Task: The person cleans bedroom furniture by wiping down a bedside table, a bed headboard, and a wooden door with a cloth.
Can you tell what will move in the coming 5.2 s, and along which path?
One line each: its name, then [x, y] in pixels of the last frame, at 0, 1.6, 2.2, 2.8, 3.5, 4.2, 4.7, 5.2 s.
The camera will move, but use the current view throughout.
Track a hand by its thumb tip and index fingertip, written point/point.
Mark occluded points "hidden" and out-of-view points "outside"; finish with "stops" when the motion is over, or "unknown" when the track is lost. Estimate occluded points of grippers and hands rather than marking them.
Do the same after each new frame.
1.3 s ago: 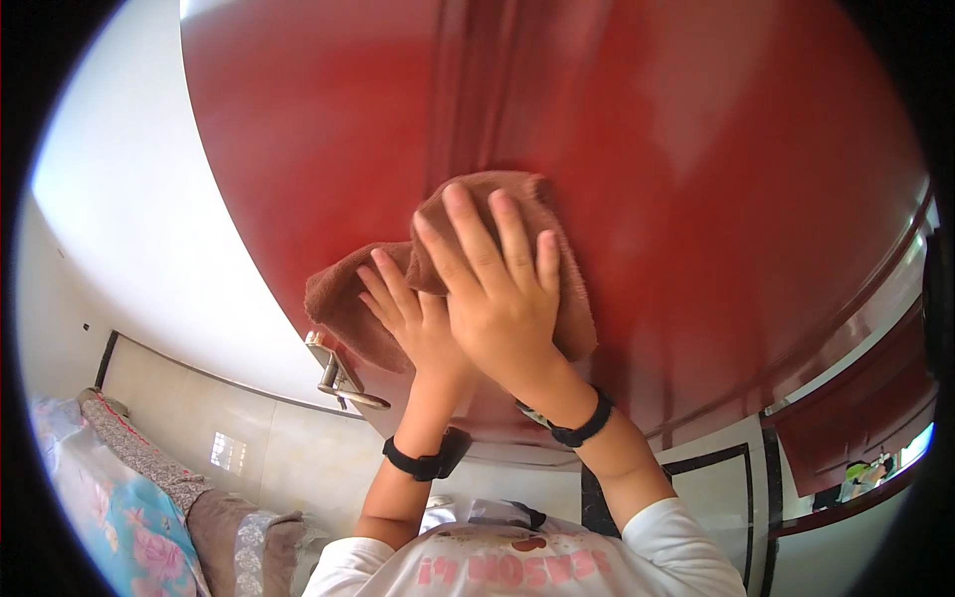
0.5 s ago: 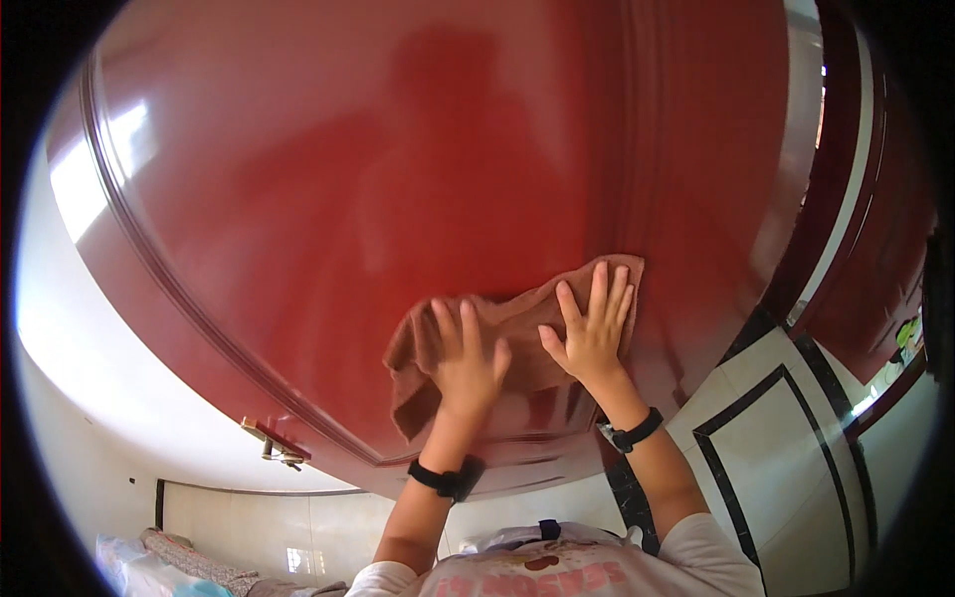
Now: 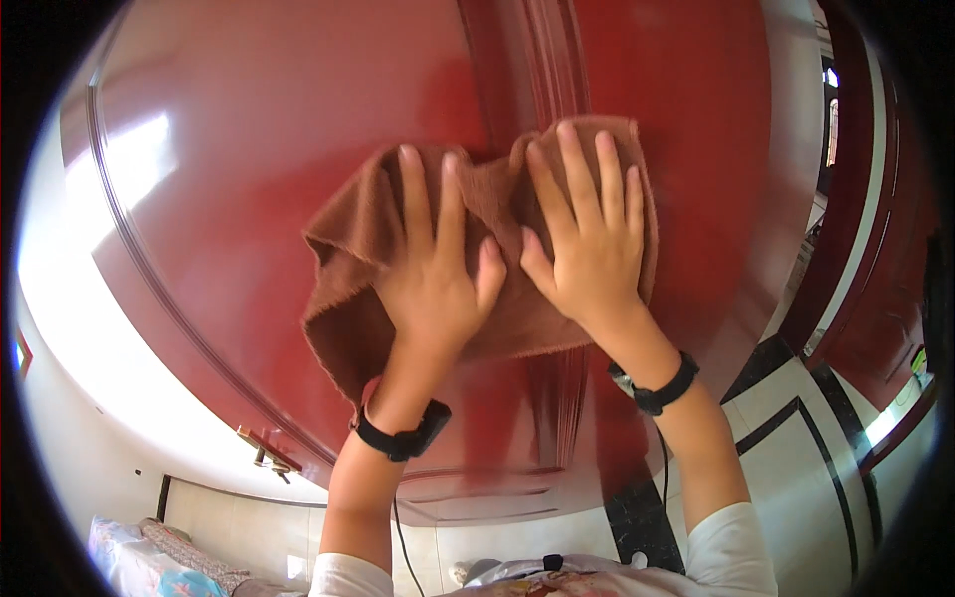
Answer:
brown cleaning cloth: [489, 251] [543, 460] [445, 478] [441, 485] [497, 482] [427, 484] [419, 496] [523, 471]
left hand: [486, 243]/[455, 164] [535, 465]/[542, 460] [430, 483]/[433, 470] [443, 483]/[422, 470] [501, 488]/[503, 473] [417, 480]/[396, 470] [419, 494]/[400, 482] [526, 470]/[539, 458]
right hand: [528, 231]/[531, 154] [556, 461]/[547, 445] [480, 482]/[465, 466] [453, 488]/[446, 477] [510, 483]/[515, 469] [446, 480]/[432, 471] [427, 497]/[412, 488] [556, 464]/[558, 453]

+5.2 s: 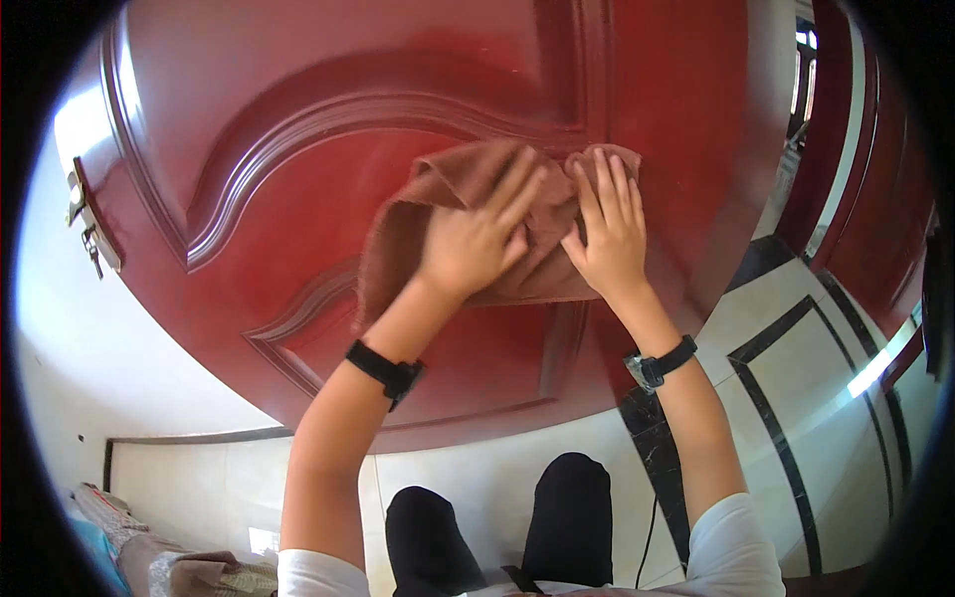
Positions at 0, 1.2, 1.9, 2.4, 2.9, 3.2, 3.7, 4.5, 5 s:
brown cleaning cloth: [507, 227] [468, 237] [455, 235] [449, 241] [462, 236] [464, 243] [465, 230] [451, 231] [460, 238]
left hand: [512, 226]/[538, 172] [449, 245]/[447, 186] [450, 254]/[432, 190] [450, 258]/[430, 194] [460, 258]/[418, 198] [461, 261]/[423, 206] [466, 250]/[431, 192] [455, 255]/[432, 195] [448, 254]/[430, 194]
right hand: [571, 220]/[575, 164] [534, 202]/[496, 177] [583, 207]/[526, 169] [574, 191]/[525, 162] [562, 197]/[521, 167] [546, 202]/[523, 177] [543, 196]/[510, 176] [511, 197]/[483, 175] [560, 197]/[512, 174]

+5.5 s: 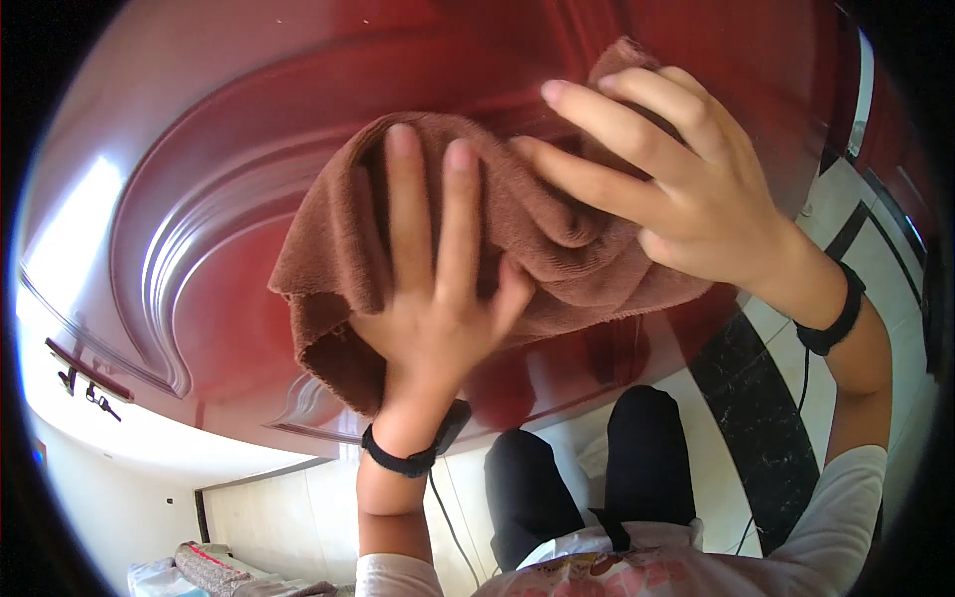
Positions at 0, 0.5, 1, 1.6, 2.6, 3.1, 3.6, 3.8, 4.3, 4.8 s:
brown cleaning cloth: [500, 236] [493, 243] [392, 296] [529, 253] [489, 282] [488, 279] [486, 282] [476, 283] [476, 313] [358, 347]
left hand: [497, 245]/[462, 142] [509, 259]/[428, 171] [404, 316]/[275, 281] [553, 277]/[518, 200] [507, 299]/[411, 241] [490, 295]/[415, 241] [495, 298]/[412, 237] [486, 294]/[417, 234] [520, 323]/[470, 269] [399, 345]/[310, 314]
right hand: [635, 163]/[553, 148] [588, 196]/[515, 177] [438, 283]/[393, 206] [646, 202]/[598, 137] [610, 184]/[550, 150] [598, 181]/[555, 147] [602, 181]/[563, 147] [605, 181]/[552, 148] [526, 287]/[498, 226] [398, 331]/[344, 283]

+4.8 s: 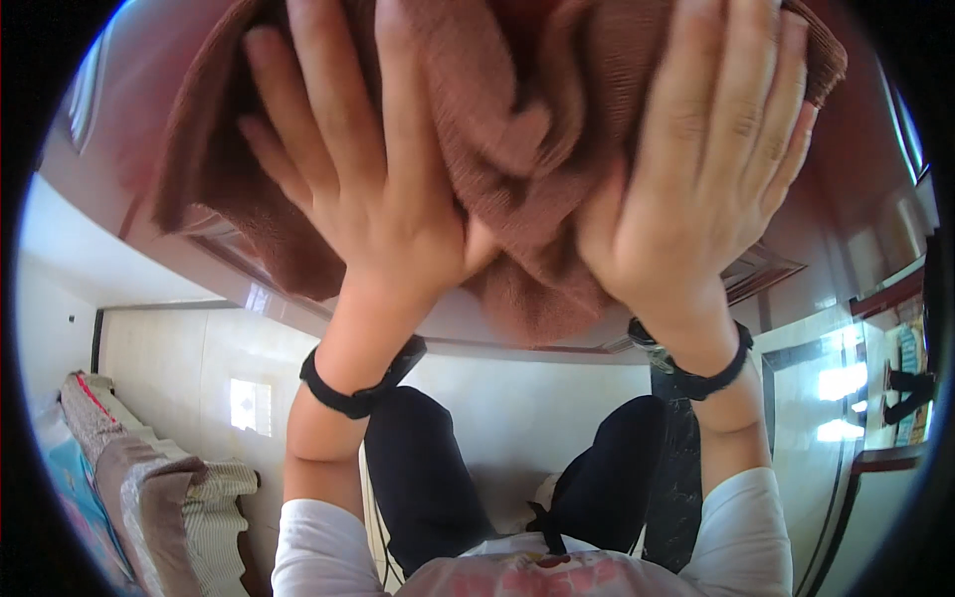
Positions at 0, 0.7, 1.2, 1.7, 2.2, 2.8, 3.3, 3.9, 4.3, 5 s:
brown cleaning cloth: [507, 134] [614, 253] [439, 309] [399, 284] [261, 270] [253, 265] [290, 283] [303, 294] [300, 285] [352, 263]
left hand: [557, 176]/[452, 32] [652, 302]/[685, 236] [429, 316]/[430, 275] [423, 261]/[361, 232] [250, 275]/[225, 273] [253, 252]/[223, 257] [290, 266]/[269, 270] [297, 259]/[280, 262] [299, 274]/[275, 264] [384, 270]/[364, 236]
right hand: [602, 152]/[632, 21] [652, 271]/[741, 224] [469, 326]/[453, 277] [399, 298]/[350, 252] [237, 252]/[191, 233] [229, 237]/[184, 225] [265, 296]/[228, 277] [270, 304]/[238, 280] [291, 284]/[250, 252] [349, 307]/[331, 250]

